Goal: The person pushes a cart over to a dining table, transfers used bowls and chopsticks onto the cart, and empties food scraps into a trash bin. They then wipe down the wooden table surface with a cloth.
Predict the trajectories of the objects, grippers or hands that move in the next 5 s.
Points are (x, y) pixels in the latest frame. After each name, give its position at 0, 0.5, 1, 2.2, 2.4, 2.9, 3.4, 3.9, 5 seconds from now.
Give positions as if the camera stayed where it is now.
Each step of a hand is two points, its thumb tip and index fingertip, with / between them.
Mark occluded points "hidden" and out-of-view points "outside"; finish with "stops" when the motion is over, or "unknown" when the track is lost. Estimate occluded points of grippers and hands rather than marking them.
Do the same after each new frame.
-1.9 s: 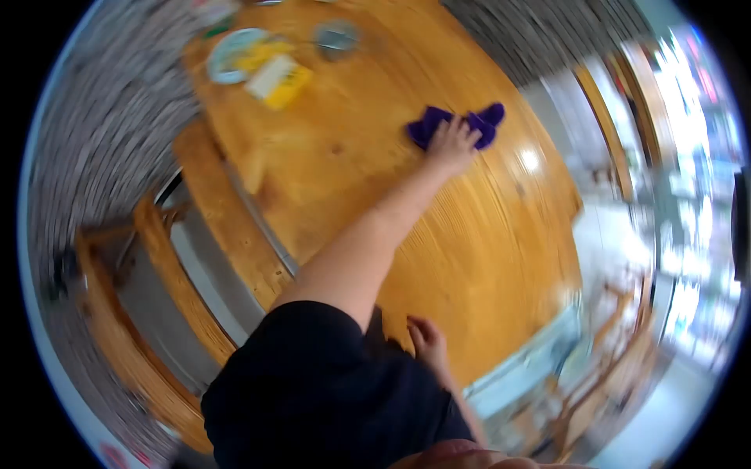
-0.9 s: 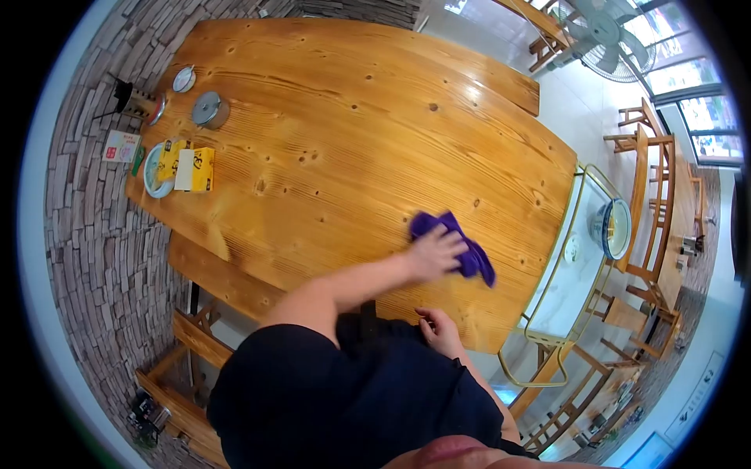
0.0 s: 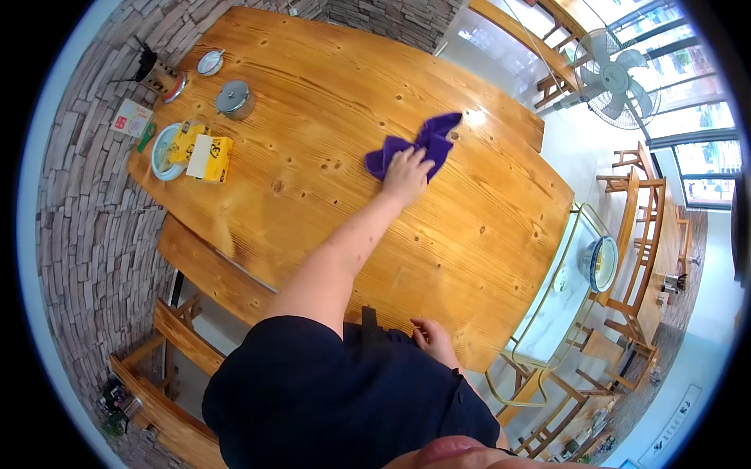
purple cloth: (415, 150) (371, 288) (314, 289) stops
yellow plastic wrapper: (185, 142) (185, 142) (185, 142) (223, 140) (290, 208) (336, 263) (327, 294) (327, 323) (432, 405)
pale blue ceramic ashtray: (171, 151) (171, 151) (171, 151) (171, 151) (171, 151) (171, 151) (171, 151) (177, 147) (441, 385)
left hand: (425, 174)/(430, 161) (377, 293)/(387, 277) (174, 170)/(172, 172) (186, 165)/(192, 155) (236, 209)/(244, 208) (316, 286)/(326, 287) (206, 200)/(209, 205) (179, 156)/(186, 150) (419, 382)/(442, 351)
right hand: (415, 330)/(414, 322) (401, 335)/(397, 328) (354, 315)/(352, 305) (319, 303)/(322, 283) (288, 292)/(312, 249) (307, 278)/(322, 251) (307, 293)/(315, 287) (315, 321)/(315, 311) (435, 424)/(464, 404)

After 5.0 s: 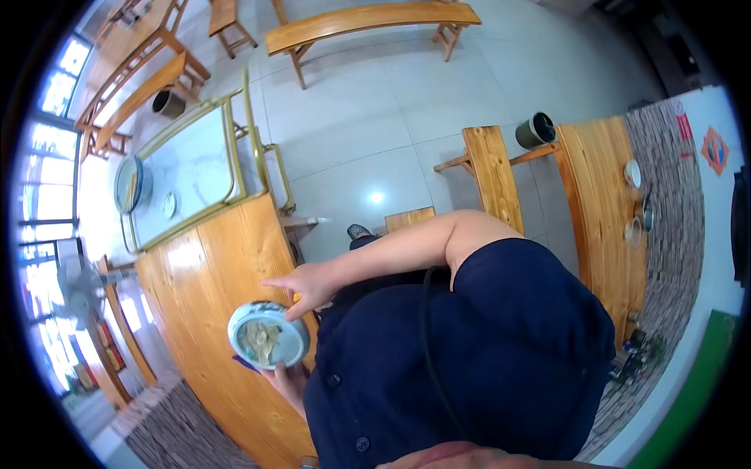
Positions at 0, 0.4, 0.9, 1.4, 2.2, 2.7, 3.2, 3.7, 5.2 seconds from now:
yellow plastic wrapper: (298, 298) (368, 225) (430, 93) (515, 52) hidden hidden hidden (550, 122) (548, 125)
pale blue ceramic ashtray: (268, 335) (318, 219) (403, 55) (512, 29) (567, 110) (559, 123) (556, 124) (554, 116) (550, 107)
left hand: (279, 362)/(255, 349) (297, 250)/(284, 221) (368, 63)/(368, 56) (433, 0)/(430, 5) (500, 24)/(495, 26) (489, 28)/(483, 29) (502, 36)/(496, 38) (540, 73)/(532, 75) (547, 98)/(542, 102)
right hand: (292, 319)/(263, 280) (346, 222)/(335, 192) (421, 62)/(415, 59) (516, 42)/(522, 53) (569, 114)/(573, 130) (561, 125)/(565, 138) (559, 126)/(561, 139) (559, 122)/(557, 130) (560, 129)/(552, 132)

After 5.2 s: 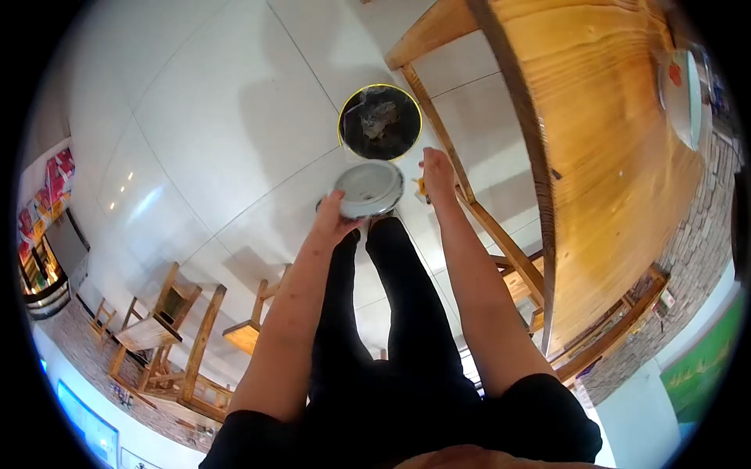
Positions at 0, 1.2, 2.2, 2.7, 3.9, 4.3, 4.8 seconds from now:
pale blue ceramic ashtray: (367, 189) (466, 430) (553, 416) (574, 406) (648, 331) (651, 329) (650, 315)
left hand: (341, 198)/(351, 197) (457, 411)/(452, 399) (558, 405)/(561, 392) (580, 396)/(581, 385) (651, 324)/(650, 315) (652, 322)/(652, 314) (652, 308)/(648, 302)
right hand: (426, 153)/(424, 158) (438, 415)/(443, 403) (507, 443)/(512, 443) (519, 434)/(521, 435) (569, 408)/(570, 407) (576, 402)/(575, 400) (577, 399)/(575, 396)

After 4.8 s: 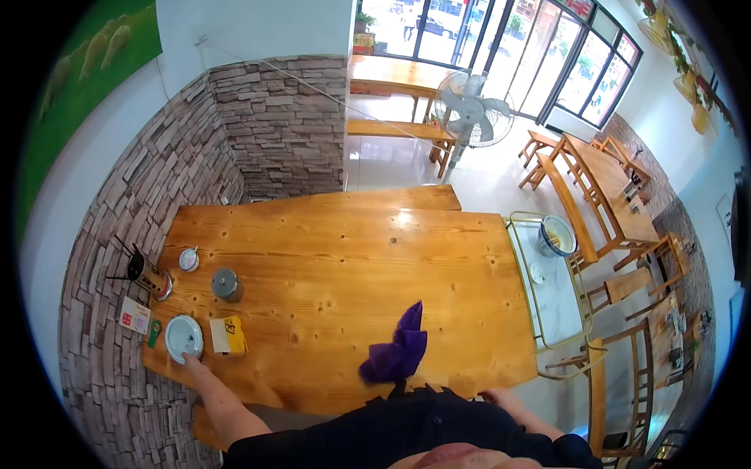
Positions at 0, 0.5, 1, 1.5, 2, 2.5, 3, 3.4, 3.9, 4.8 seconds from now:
purple cloth: (398, 349) (398, 349) (403, 344) (351, 302) (355, 263) (356, 266) (389, 334) (321, 352) (288, 280) (321, 264)
left hand: (180, 351)/(189, 352) (283, 372)/(272, 364) (421, 361)/(419, 340) (348, 298)/(343, 292) (366, 265)/(354, 241) (364, 270)/(359, 258) (384, 328)/(379, 321) (341, 362)/(316, 349) (302, 282)/(280, 270) (322, 271)/(318, 267)
right hand: (484, 399)/(480, 395) (535, 377)/(530, 370) (556, 370)/(553, 363) (521, 366)/(516, 361) (513, 390)/(509, 385) (509, 388)/(504, 384) (501, 396)/(496, 392) (485, 385)/(480, 382) (489, 393)/(485, 391) (478, 400)/(475, 397)

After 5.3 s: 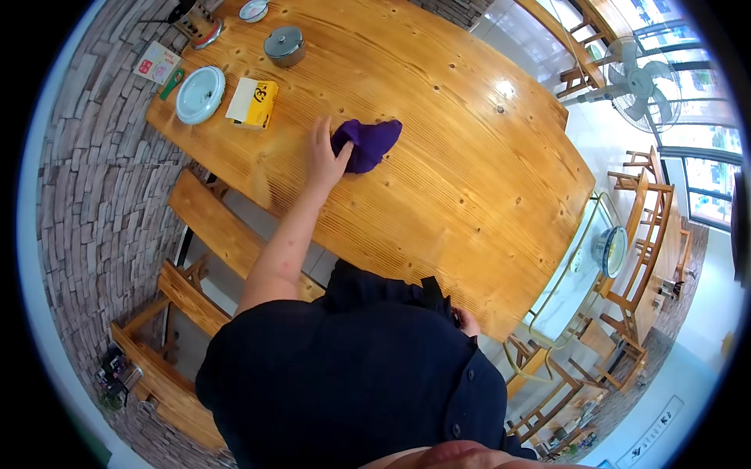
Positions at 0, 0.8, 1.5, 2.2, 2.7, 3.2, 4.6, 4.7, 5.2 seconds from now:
purple cloth: (365, 143) (424, 145) (374, 191) (314, 176) (315, 179) (323, 187) (352, 143) (353, 96) (525, 121)
left hand: (357, 145)/(342, 120) (446, 161)/(450, 145) (380, 204)/(386, 187) (324, 196)/(316, 170) (323, 196)/(315, 171) (328, 197)/(322, 173) (355, 163)/(359, 133) (361, 112)/(353, 87) (542, 142)/(546, 128)
right hand: (451, 317)/(451, 307) (449, 320)/(449, 311) (448, 311)/(447, 302) (408, 225)/(412, 212) (411, 212)/(411, 210) (620, 284)/(618, 282) (540, 282)/(541, 273) (536, 293)/(536, 284) (521, 318)/(523, 310)

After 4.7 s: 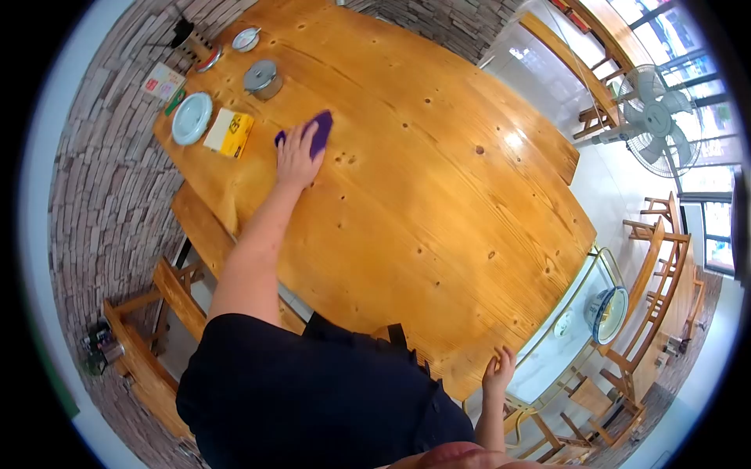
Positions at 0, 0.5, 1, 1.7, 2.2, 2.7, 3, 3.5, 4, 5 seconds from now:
purple cloth: (311, 134) (498, 168) (394, 73) (512, 311) (346, 136) (247, 209) (381, 249) (445, 356) (521, 354) (521, 354)
gold-framed serving cart: (563, 337) (563, 337) (563, 337) (563, 337) (563, 337) (563, 337) (563, 337) (563, 337) (563, 337) (551, 356)
left hand: (320, 150)/(313, 124) (525, 189)/(533, 172) (449, 99)/(447, 82) (522, 339)/(535, 334) (354, 173)/(351, 149) (280, 243)/(266, 227) (416, 323)/(425, 309) (458, 412)/(473, 416) (498, 446)/(513, 436) (497, 452)/(498, 452)
right hand: (497, 359)/(498, 350) (472, 384)/(475, 376) (467, 391)/(468, 387) (466, 405)/(466, 399) (430, 392)/(430, 386) (421, 410)/(422, 405) (445, 435)/(446, 432) (446, 456)/(449, 453) (500, 468)/(512, 466) (520, 448)/(521, 444)

